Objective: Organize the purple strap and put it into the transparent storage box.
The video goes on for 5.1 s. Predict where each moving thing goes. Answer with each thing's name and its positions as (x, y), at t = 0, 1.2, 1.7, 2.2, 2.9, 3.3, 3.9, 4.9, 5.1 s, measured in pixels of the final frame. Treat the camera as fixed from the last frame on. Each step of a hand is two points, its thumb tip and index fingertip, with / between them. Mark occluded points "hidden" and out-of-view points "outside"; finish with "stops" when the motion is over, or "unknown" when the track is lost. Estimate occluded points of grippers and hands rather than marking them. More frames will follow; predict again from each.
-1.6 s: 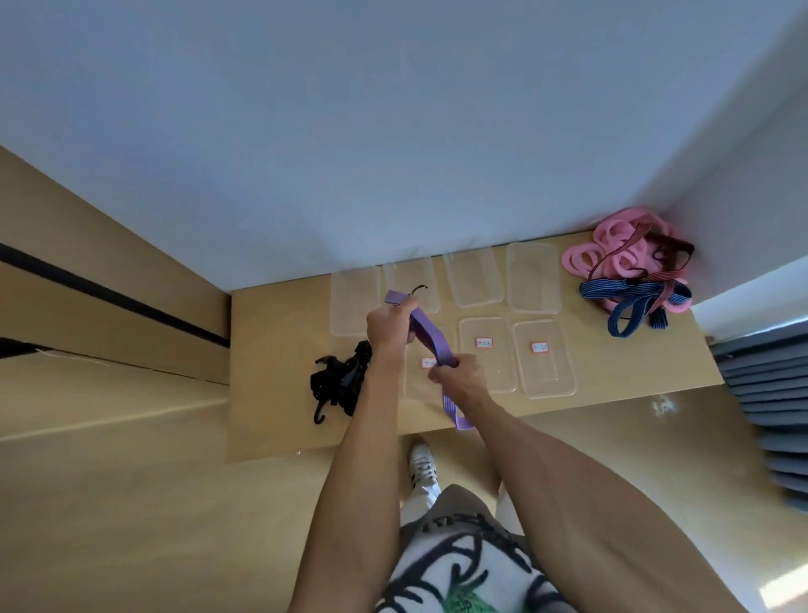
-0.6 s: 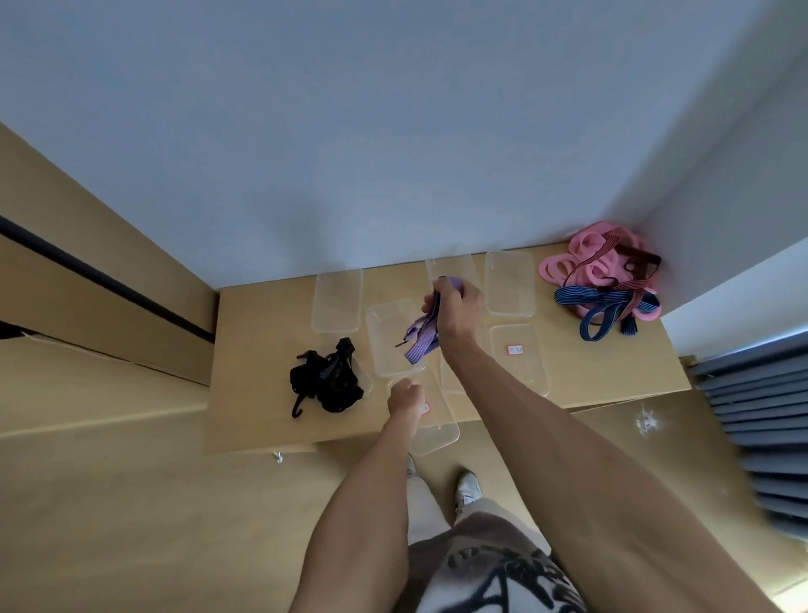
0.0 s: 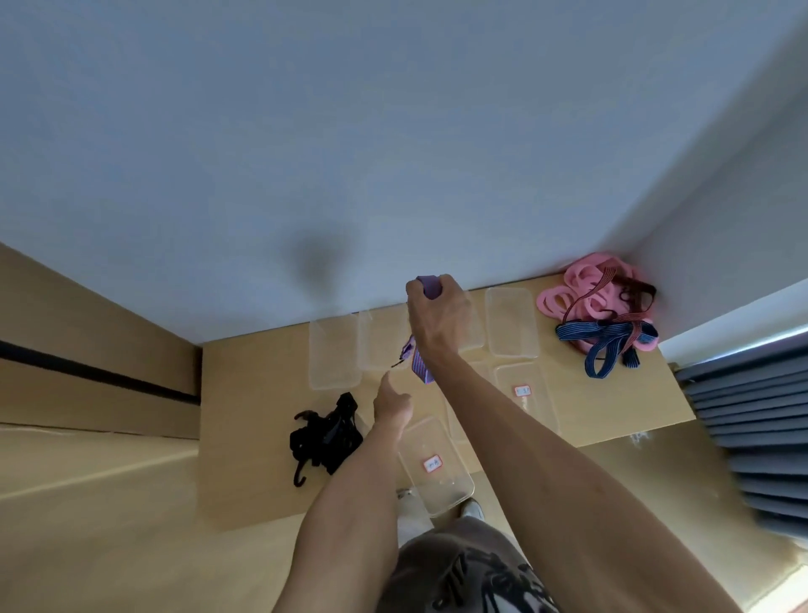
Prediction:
purple strap: (423, 335) (477, 404) (455, 439) (453, 422) (571, 584) (549, 537) (531, 504) (535, 523) (557, 552)
transparent storage box with label: (434, 465) (434, 465) (434, 465) (434, 465) (434, 465) (434, 465) (506, 532) (518, 552) (538, 592)
left hand: (398, 399)/(391, 374) (481, 425)/(485, 432) (428, 479)/(427, 471) (430, 478)/(426, 461) (504, 590)/(492, 559) (496, 569)/(494, 566) (492, 521)/(487, 507) (490, 536)/(491, 538) (496, 570)/(500, 572)
right hand: (419, 287)/(425, 300) (476, 395)/(474, 389) (454, 422)/(453, 427) (457, 409)/(458, 412) (580, 602)/(571, 597) (554, 550)/(552, 549) (531, 514)/(530, 511) (537, 536)/(534, 528) (560, 566)/(556, 560)

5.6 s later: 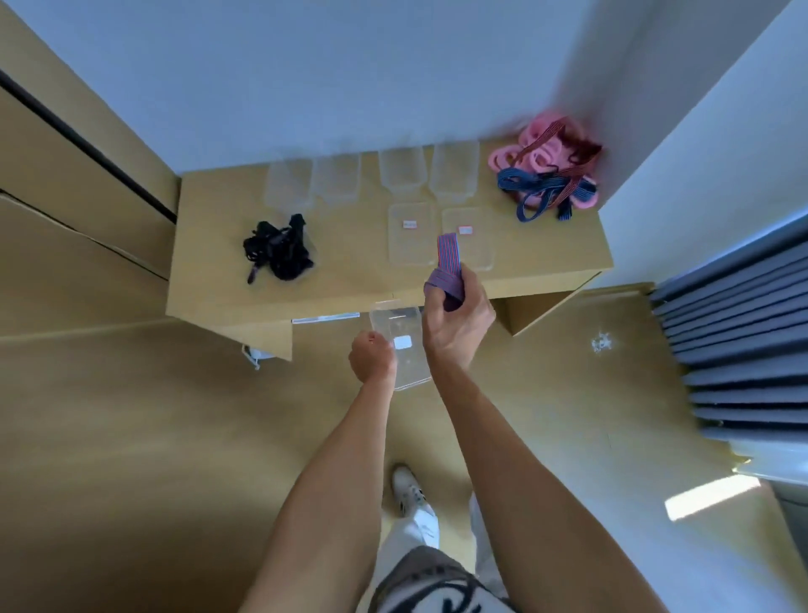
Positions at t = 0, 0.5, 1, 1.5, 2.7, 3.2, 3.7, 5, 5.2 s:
purple strap: (446, 272) (379, 143) (371, 143) (373, 147) (390, 187) (361, 238) (353, 225) (353, 233) (353, 233)
transparent storage box with label: (401, 346) (356, 251) (353, 217) (334, 193) (370, 240) (353, 246) (358, 234) (362, 250) (362, 250)
left hand: (374, 341)/(386, 346) (341, 270)/(344, 265) (343, 235)/(338, 233) (372, 171)/(375, 184) (356, 233)/(365, 224) (339, 252)/(341, 246) (329, 220)/(337, 224) (336, 224)/(339, 212) (381, 190)/(389, 176)
right hand: (441, 288)/(446, 280) (381, 158)/(380, 141) (368, 147)/(370, 141) (354, 136)/(359, 127) (383, 190)/(385, 191) (357, 240)/(367, 243) (350, 229)/(364, 231) (385, 222)/(391, 214) (442, 201)/(453, 192)

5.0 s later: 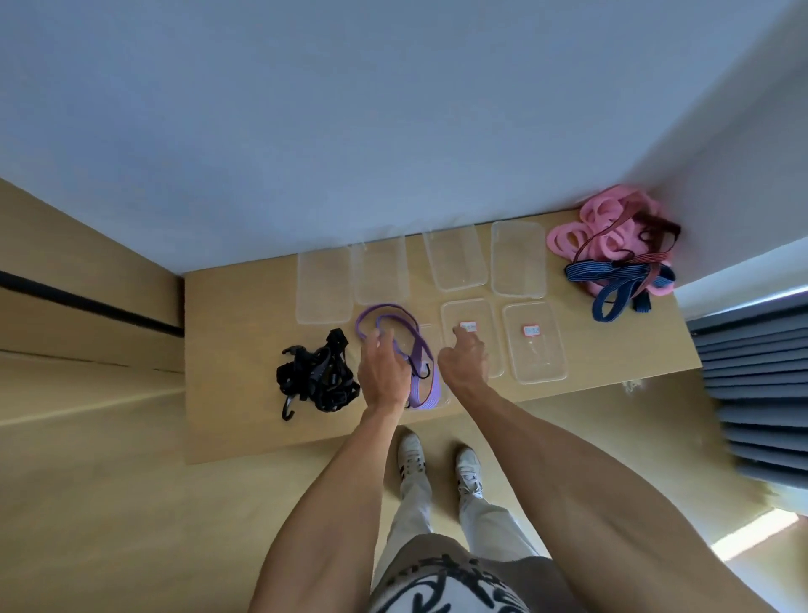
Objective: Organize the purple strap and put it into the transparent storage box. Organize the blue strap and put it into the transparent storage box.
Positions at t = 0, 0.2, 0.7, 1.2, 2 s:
blue striped strap: (616, 282) (616, 282) (616, 282) (614, 267) (678, 191)
red striped strap: (641, 234) (641, 234) (641, 234) (648, 217) (696, 227)
left hand: (391, 356)/(391, 336) (451, 323)/(456, 299) (620, 274)/(616, 268) (624, 234)/(631, 234) (659, 262)/(661, 264)
right hand: (453, 353)/(454, 335) (530, 336)/(535, 316) (642, 297)/(642, 292) (633, 261)/(648, 241) (781, 73)/(776, 77)

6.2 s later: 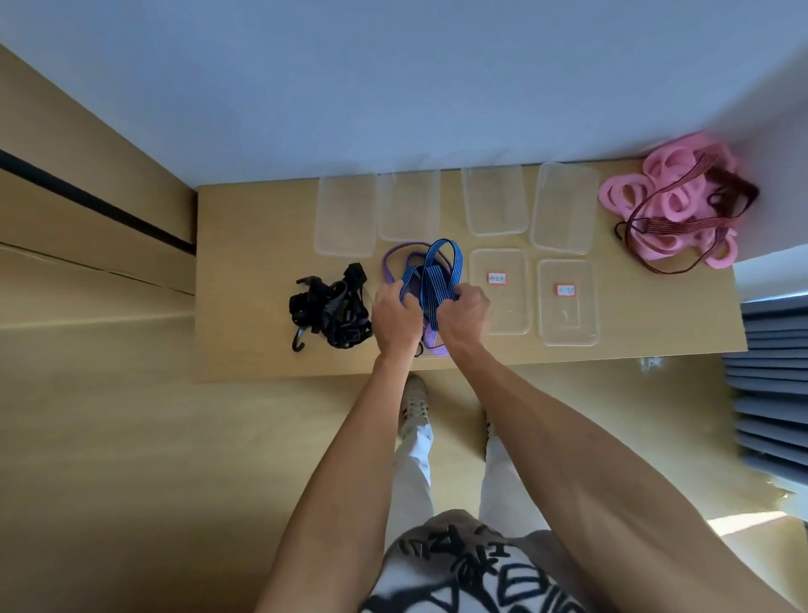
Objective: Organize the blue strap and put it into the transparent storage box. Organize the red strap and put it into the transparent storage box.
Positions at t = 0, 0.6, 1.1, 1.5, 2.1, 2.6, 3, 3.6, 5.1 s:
red striped strap: (688, 217) (688, 217) (688, 217) (681, 207) (711, 174) (700, 190) (666, 187) (550, 266) (421, 294)
left hand: (401, 301)/(402, 300) (569, 246)/(569, 224) (686, 183)/(677, 170) (701, 161)/(710, 169) (759, 122)/(783, 123) (791, 49)/(797, 19) (733, 117)/(742, 130) (611, 281)/(598, 243) (389, 265)/(395, 265)
right hand: (457, 316)/(450, 314) (627, 280)/(646, 254) (733, 228)/(751, 223) (722, 208)/(722, 221) (791, 139)/(786, 138) (755, 166)/(749, 158) (756, 116)/(765, 120) (598, 218)/(583, 234) (450, 304)/(447, 278)

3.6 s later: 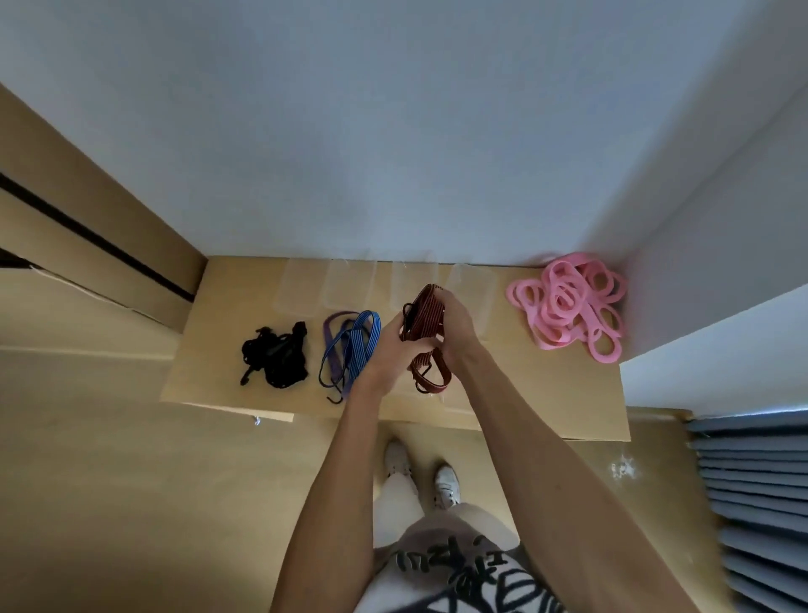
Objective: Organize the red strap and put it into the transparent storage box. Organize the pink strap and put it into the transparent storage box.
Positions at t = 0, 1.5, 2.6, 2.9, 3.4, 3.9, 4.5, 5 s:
red striped strap: (427, 335) (344, 349) stops
pink strap with loop handles: hidden hidden hidden hidden (572, 289) (589, 258) (583, 249) (565, 302)
left hand: (438, 343)/(432, 316) (301, 317)/(309, 319) (555, 310)/(551, 306) (562, 295)/(550, 295) (560, 283)/(559, 289) (600, 231)/(603, 236) (578, 272)/(589, 282) (548, 310)/(560, 293)
right hand: (430, 298)/(419, 308) (342, 352)/(348, 334) (590, 328)/(599, 320) (590, 320)/(595, 314) (583, 303)/(591, 294) (576, 254)/(595, 227) (590, 208)/(584, 223) (591, 272)/(591, 282)

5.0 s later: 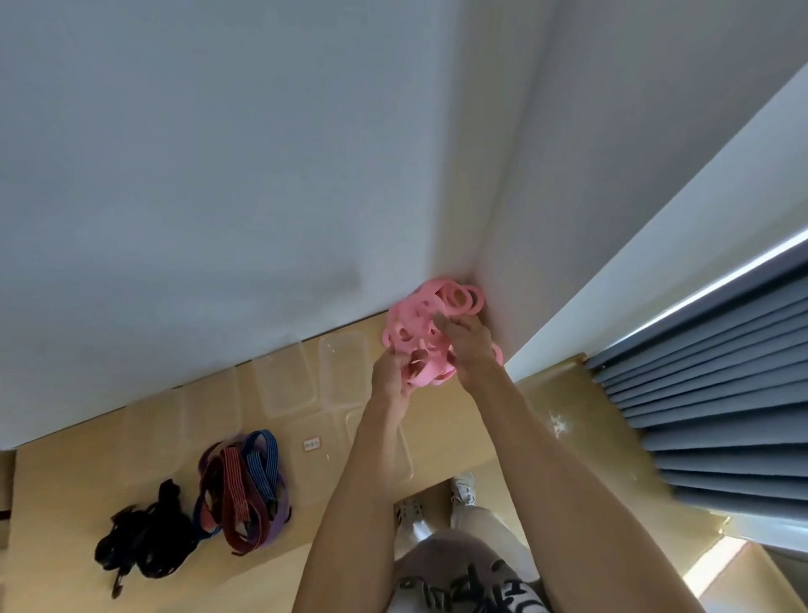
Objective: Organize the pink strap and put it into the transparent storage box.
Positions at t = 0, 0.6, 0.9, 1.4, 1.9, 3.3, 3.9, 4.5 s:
pink strap with loop handles: (423, 354) (411, 419) (430, 440) (429, 434) (403, 448) (392, 461) (381, 466) (391, 478)
left hand: (412, 366)/(418, 342) (389, 414)/(395, 407) (402, 415)/(398, 397) (393, 382)/(397, 376) (364, 396)/(341, 376) (375, 430)/(382, 425) (366, 448)/(374, 459) (364, 403)/(368, 393)
right hand: (431, 319)/(435, 330) (430, 387)/(427, 384) (434, 391)/(442, 380) (415, 385)/(411, 395) (419, 375)/(411, 373) (391, 415)/(400, 392) (396, 455)/(394, 440) (417, 434)/(407, 409)

